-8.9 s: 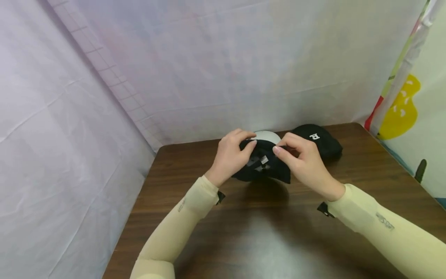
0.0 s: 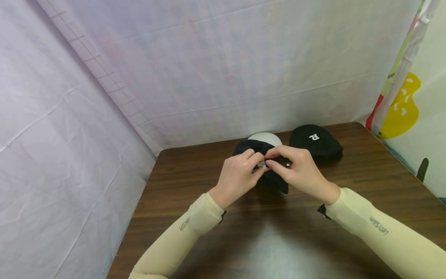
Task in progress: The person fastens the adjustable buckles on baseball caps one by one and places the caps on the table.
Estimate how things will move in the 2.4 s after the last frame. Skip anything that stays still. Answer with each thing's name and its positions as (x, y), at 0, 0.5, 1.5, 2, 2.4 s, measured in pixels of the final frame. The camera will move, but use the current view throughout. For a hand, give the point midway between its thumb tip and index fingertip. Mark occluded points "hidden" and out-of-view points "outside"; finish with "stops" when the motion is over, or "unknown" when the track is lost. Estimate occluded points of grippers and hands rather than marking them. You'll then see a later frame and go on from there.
dark navy baseball cap: (263, 164) (263, 164) (264, 167) (265, 174) (266, 180)
left hand: (263, 166) (264, 167) (267, 170) (272, 177) (271, 177)

